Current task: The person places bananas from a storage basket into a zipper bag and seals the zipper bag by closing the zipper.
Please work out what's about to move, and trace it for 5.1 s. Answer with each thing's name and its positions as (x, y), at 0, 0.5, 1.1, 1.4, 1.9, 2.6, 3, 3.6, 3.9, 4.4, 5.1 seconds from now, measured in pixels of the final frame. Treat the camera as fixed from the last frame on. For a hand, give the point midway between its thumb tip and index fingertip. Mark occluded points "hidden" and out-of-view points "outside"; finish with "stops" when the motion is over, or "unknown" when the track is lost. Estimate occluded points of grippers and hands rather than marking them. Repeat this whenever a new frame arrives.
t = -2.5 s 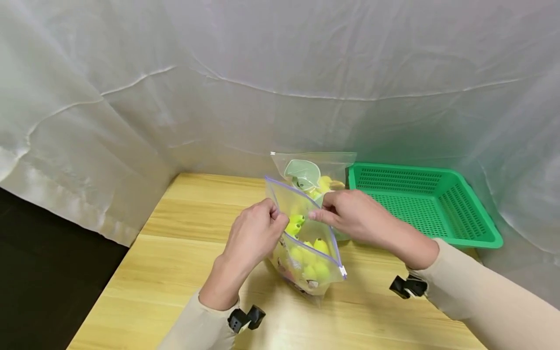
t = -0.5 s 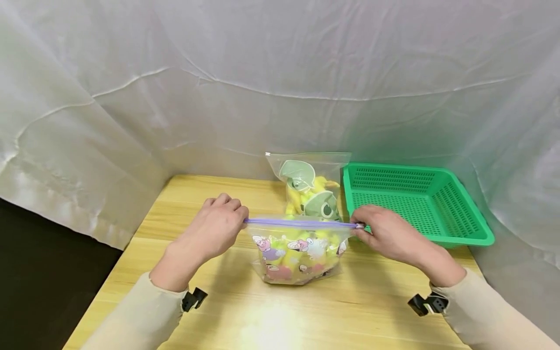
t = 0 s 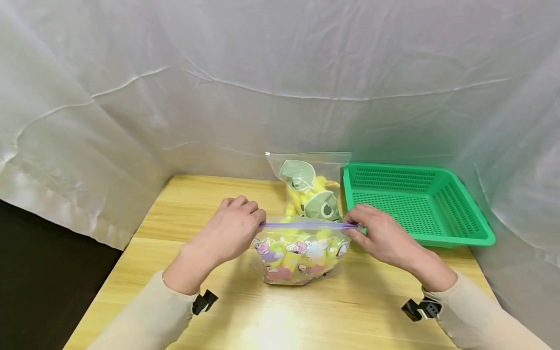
left hand: (261, 227) (255, 227) (278, 226) (301, 226) (328, 225) (346, 224) (346, 228) (337, 225) (339, 226) (334, 226) (331, 224)

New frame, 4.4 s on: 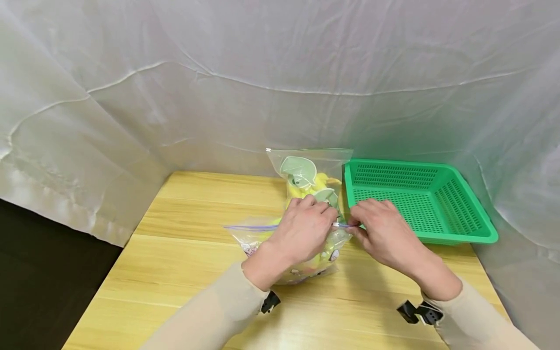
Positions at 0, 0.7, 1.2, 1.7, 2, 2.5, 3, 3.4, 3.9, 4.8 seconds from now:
cartoon-printed bag with purple zipper: (296, 257) (296, 256) (297, 255) (297, 254) (297, 254) (298, 253) (298, 252) (299, 249) (296, 245) (255, 244)
left hand: (335, 224) (332, 222) (323, 222) (320, 223) (313, 224) (297, 222) (271, 221) (252, 217) (244, 215) (209, 192)
right hand: (352, 230) (343, 227) (349, 227) (343, 227) (346, 228) (348, 228) (351, 227) (353, 226) (353, 221) (310, 210)

